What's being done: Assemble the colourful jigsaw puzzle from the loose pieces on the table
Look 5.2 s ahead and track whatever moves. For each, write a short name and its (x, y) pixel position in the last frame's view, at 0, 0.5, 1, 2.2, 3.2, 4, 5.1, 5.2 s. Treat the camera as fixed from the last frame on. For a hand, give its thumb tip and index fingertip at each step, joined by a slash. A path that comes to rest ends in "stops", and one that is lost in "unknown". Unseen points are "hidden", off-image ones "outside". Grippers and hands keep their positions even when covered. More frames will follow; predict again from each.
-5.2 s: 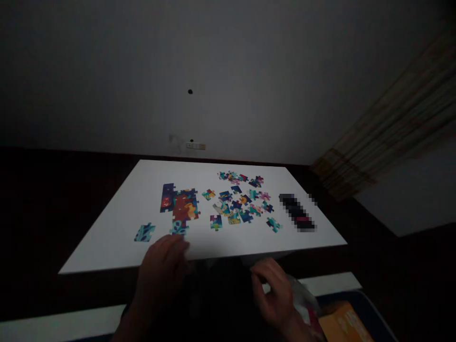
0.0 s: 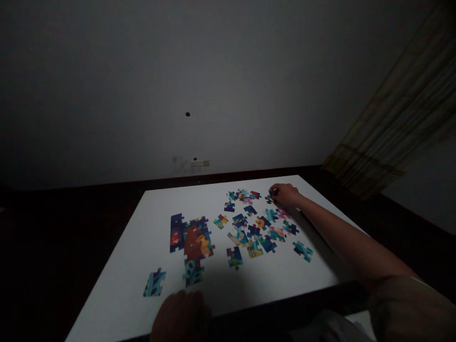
pink and purple puzzle piece: (274, 193) (279, 194) (285, 196) hidden (288, 202) stops
turquoise puzzle piece with purple patch: (271, 215) (271, 215) (271, 215) (268, 213) (227, 264) (275, 246) (239, 256) (235, 254)
left hand: (194, 301)/(197, 305) (196, 301)/(197, 309) (194, 303)/(196, 309) (196, 301)/(199, 308) (195, 304)/(198, 314) (194, 304)/(198, 312) (151, 319)/(158, 297) (145, 323)/(153, 302)

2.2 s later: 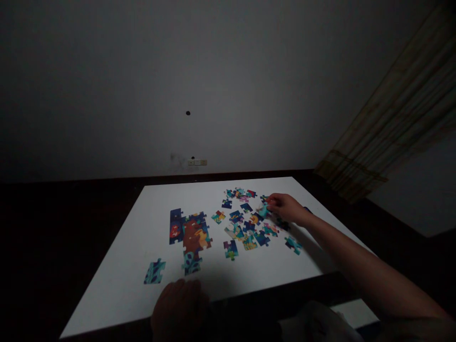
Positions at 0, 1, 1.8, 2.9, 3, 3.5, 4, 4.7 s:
turquoise puzzle piece with purple patch: (263, 211) (224, 255) (268, 239) (235, 247) (232, 245) (200, 258) (177, 251) (180, 252)
left hand: (194, 288)/(196, 295) (193, 290)/(196, 299) (192, 291)/(196, 298) (151, 304)/(158, 284) (145, 307)/(153, 289) (192, 280)/(187, 260) (173, 260)/(171, 255) (173, 248)/(181, 248)
right hand: (268, 208)/(266, 205) (231, 260)/(234, 259) (279, 248)/(278, 243) (244, 255)/(242, 244) (237, 255)/(236, 242) (203, 266)/(203, 259) (231, 244)/(229, 245) (231, 246)/(229, 246)

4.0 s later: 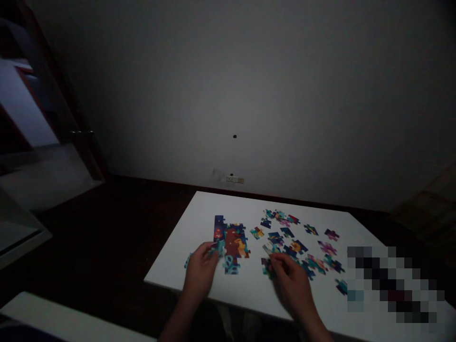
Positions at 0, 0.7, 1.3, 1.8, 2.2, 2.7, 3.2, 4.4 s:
turquoise puzzle piece with purple patch: (221, 248) (221, 251) (220, 250) (221, 251) (221, 249) (220, 258) (252, 261) (320, 302)
left hand: (222, 251)/(218, 248) (219, 244)/(224, 247) (216, 243)/(223, 244) (218, 244)/(220, 240) (218, 243)/(220, 240) (222, 249)/(224, 239) (252, 253)/(252, 248) (249, 276)/(254, 272)
right hand: (271, 258)/(268, 260) (272, 259)/(268, 261) (271, 261)/(267, 263) (271, 261)/(267, 263) (271, 262)/(267, 264) (271, 264)/(267, 264) (272, 260)/(267, 255) (357, 295)/(358, 285)

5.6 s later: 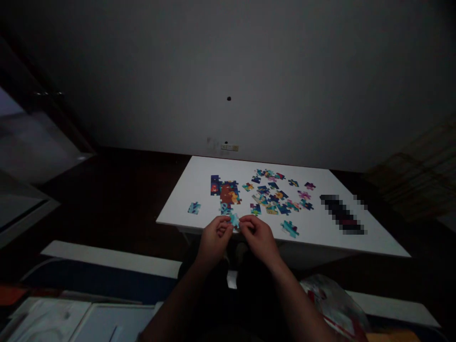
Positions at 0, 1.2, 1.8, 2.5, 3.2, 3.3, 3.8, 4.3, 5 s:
teal and navy puzzle piece: (234, 220) (235, 216) (234, 218) (239, 217) (302, 220) stops
left hand: (233, 226)/(231, 221) (231, 220)/(231, 210) (228, 215)/(225, 208) (227, 230)/(229, 217) (225, 227)/(227, 220) (225, 227)/(227, 220) (223, 228)/(227, 221) (224, 228)/(228, 221) (221, 229)/(224, 221)
right hand: (240, 223)/(238, 223) (234, 213)/(231, 209) (236, 211)/(231, 209) (248, 212)/(243, 208) (310, 217)/(303, 215) (308, 217)/(302, 214) (310, 215)/(305, 214) stops

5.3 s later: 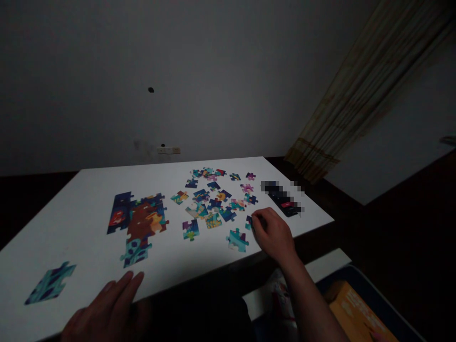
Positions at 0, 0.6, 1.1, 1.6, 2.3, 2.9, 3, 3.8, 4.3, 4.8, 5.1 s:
yellow, red and teal puzzle piece: (180, 198) (180, 198) (180, 198) (180, 198) (180, 198) (180, 198) (180, 198) (178, 199) (179, 205) (160, 236) (156, 240)
pale mint patterned puzzle piece: (195, 212) (195, 212) (195, 212) (195, 212) (218, 184) (238, 194) (237, 195) hidden hidden hidden hidden
left hand: (138, 293)/(138, 278) (137, 294)/(141, 279) (139, 291)/(141, 279) (137, 293)/(140, 279) (136, 300)/(142, 279) (135, 303)/(141, 280) (135, 303)/(141, 281) (144, 299)/(147, 277) stops
right hand: (255, 218)/(253, 219) (255, 219)/(254, 220) (255, 219)/(254, 220) (214, 213)/(199, 207) (224, 184)/(219, 179) (242, 191)/(239, 189) (241, 191)/(238, 188) (181, 203)/(174, 193) (179, 208)/(178, 203) (153, 240)/(155, 233) (151, 242)/(150, 238)

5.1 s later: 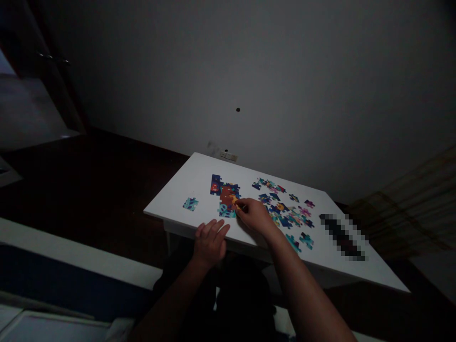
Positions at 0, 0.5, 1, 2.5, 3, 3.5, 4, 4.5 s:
purple, green and teal puzzle piece: (256, 216) (256, 216) (256, 216) (256, 216) (246, 216) (243, 215) (246, 217) (246, 217)
left hand: (222, 236)/(229, 226) (221, 236)/(228, 226) (221, 236)/(228, 226) (228, 237)/(237, 223) (227, 238)/(236, 223) (228, 238)/(236, 223) (227, 238)/(235, 223) (246, 237)/(251, 225)
right hand: (235, 207)/(232, 205) (235, 210)/(234, 206) (236, 215)/(233, 210) (265, 213)/(264, 201) (248, 216)/(247, 207) (246, 216)/(243, 211) (261, 210)/(255, 206) (272, 220)/(264, 214)

